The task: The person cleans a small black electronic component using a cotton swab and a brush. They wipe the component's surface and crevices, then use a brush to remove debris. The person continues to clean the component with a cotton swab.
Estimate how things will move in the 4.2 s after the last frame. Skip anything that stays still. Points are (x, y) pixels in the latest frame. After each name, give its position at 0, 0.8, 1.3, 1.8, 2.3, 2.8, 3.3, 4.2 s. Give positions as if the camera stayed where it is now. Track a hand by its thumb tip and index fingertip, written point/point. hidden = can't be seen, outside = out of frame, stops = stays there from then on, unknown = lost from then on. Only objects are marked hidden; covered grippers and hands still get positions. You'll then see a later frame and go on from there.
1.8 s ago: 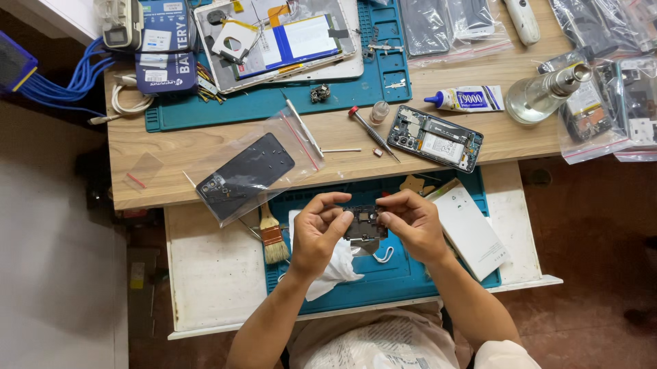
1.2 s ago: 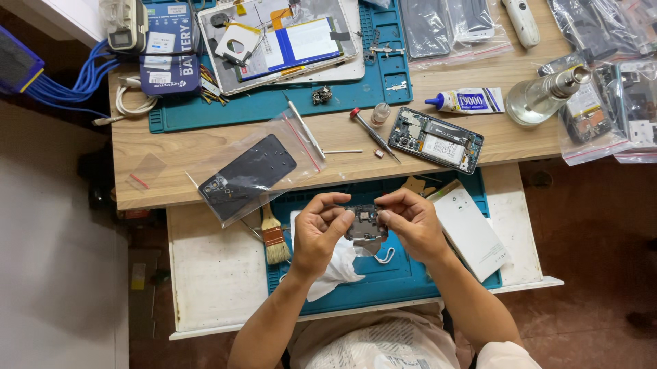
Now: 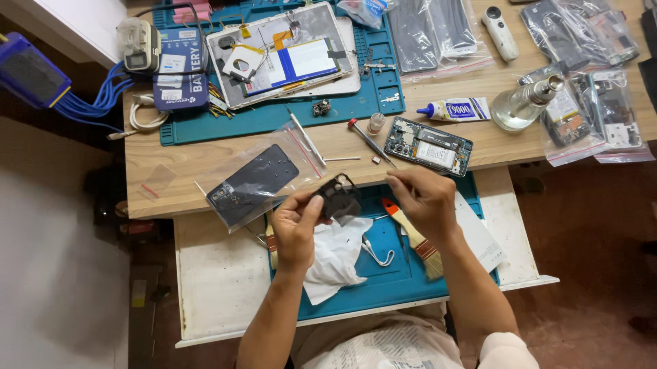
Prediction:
small black phone component: (338, 198) (285, 173) (290, 173) (294, 173) (342, 189) (348, 192) (350, 192) (355, 195)
cotton swab: (343, 159) (343, 159) (379, 165) (384, 169) (378, 190) (377, 193) (385, 195) (369, 201)
left hand: (317, 199)/(320, 194) (277, 189)/(269, 182) (283, 189)/(274, 182) (286, 190)/(278, 182) (330, 202)/(326, 190) (326, 202)/(330, 195) (325, 201)/(330, 195) (332, 203)/(338, 197)
right hand: (386, 175)/(384, 170) (344, 159)/(340, 156) (369, 167)/(360, 158) (380, 175)/(382, 168) (377, 193)/(380, 190) (377, 193)/(380, 193) (381, 196)/(385, 194) (370, 203)/(363, 196)

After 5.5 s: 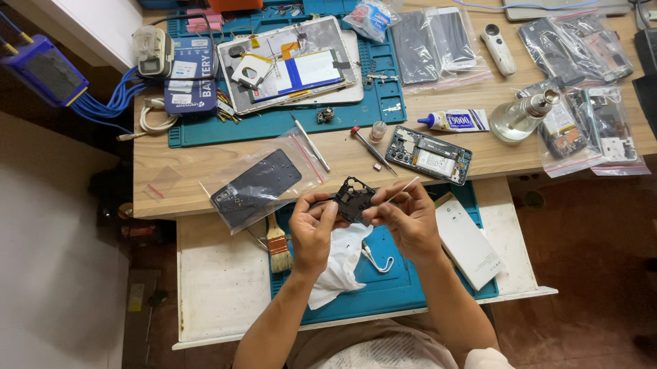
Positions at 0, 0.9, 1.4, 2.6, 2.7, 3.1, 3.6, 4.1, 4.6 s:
cotton swab: (398, 193) (401, 190) (389, 219) (391, 192) (392, 192) (397, 228) (360, 206) stops
left hand: (332, 204)/(328, 197) (331, 205)/(327, 198) (332, 204)/(328, 196) (326, 201)/(321, 195) (327, 201)/(321, 195) (328, 202)/(326, 193) (343, 208)/(343, 197) stops
right hand: (384, 203)/(389, 190) (391, 193)/(394, 192) (393, 197)/(375, 193) (394, 189)/(376, 171) (394, 189)/(376, 170) (388, 195)/(381, 188) (365, 208)/(358, 205) (363, 208)/(360, 208) (365, 210)/(361, 212)

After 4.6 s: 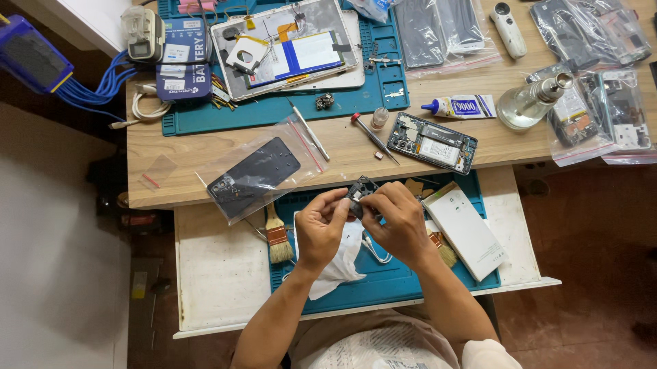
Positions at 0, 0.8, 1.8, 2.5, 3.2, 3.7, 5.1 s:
cotton swab: (361, 202) (359, 202) (362, 203) (393, 192) (579, 80) (572, 79) (358, 204)
right hand: (366, 201)/(361, 203) (365, 201)/(361, 200) (364, 202)/(362, 205) (394, 191)/(390, 190) (585, 85)/(584, 82) (579, 80)/(578, 83) (364, 205)/(359, 204)

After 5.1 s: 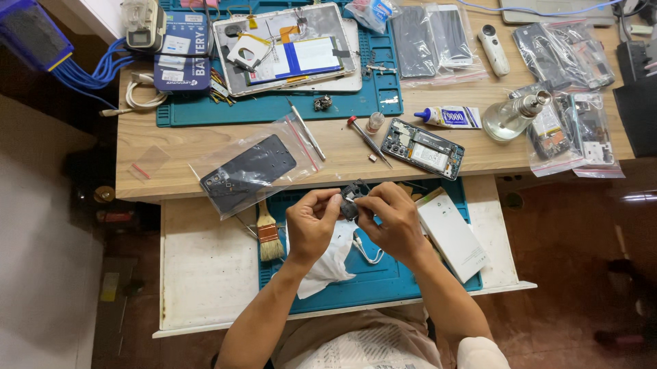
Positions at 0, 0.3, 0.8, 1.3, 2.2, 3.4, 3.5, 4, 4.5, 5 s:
small black phone component: (352, 199) (353, 199) (352, 198) (352, 198) (354, 199) (271, 157) (263, 154) (254, 154) (325, 184) (340, 191)
cotton swab: (356, 203) (357, 202) (357, 199) (355, 202) (357, 202) (339, 138) stops
silver precision knife: (308, 132) (308, 132) (308, 132) (308, 132) (308, 132) (308, 132) (308, 132) (341, 163) (386, 204) (375, 211)
left hand: (339, 196)/(341, 188) (341, 198)/(343, 190) (339, 196)/(341, 190) (340, 198)/(344, 191) (342, 198)/(344, 192) (255, 173)/(251, 167) (250, 172)/(242, 165) (256, 171)/(239, 162) (322, 188)/(316, 182) (337, 198)/(333, 195)
right hand: (362, 204)/(357, 202) (362, 205)/(356, 203) (365, 202)/(360, 201) (359, 203)/(356, 202) (363, 205)/(359, 205) (358, 151)/(354, 145) (342, 161)/(337, 153) (302, 136)/(302, 116) (362, 215)/(374, 186) (359, 206)/(358, 199)

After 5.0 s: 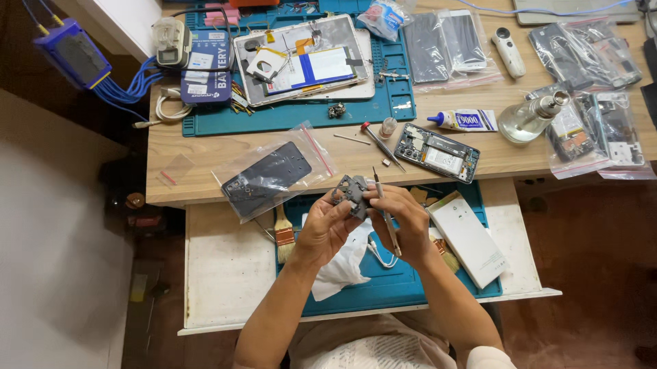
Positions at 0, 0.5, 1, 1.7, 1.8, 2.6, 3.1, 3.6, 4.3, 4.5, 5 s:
silver precision knife: (386, 213) (402, 229) (389, 225) (382, 229) (380, 232) (377, 232) (392, 224) stops
right hand: (370, 209)/(369, 201) (375, 217)/(373, 207) (365, 214)/(367, 209) (359, 216)/(360, 213) (358, 217)/(358, 213) (359, 218)/(356, 213) (365, 210)/(364, 207) (371, 211)/(371, 209) stops

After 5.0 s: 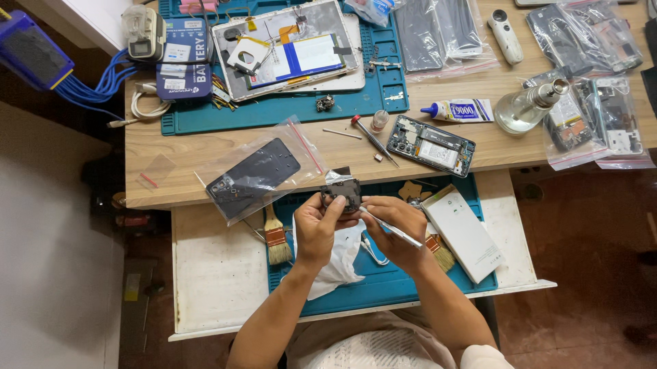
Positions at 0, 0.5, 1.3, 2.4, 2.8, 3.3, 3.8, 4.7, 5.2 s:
silver precision knife: (390, 227) (390, 228) (398, 207) (400, 206) (398, 201) (400, 208) (399, 207) (393, 222) (376, 232)
right hand: (360, 214)/(364, 211) (360, 215)/(362, 213) (370, 203)/(369, 202) (374, 203)/(371, 203) (373, 199)/(369, 203) (372, 204)/(370, 202) (372, 205)/(370, 200) (365, 212)/(366, 204) (355, 217)/(353, 212)

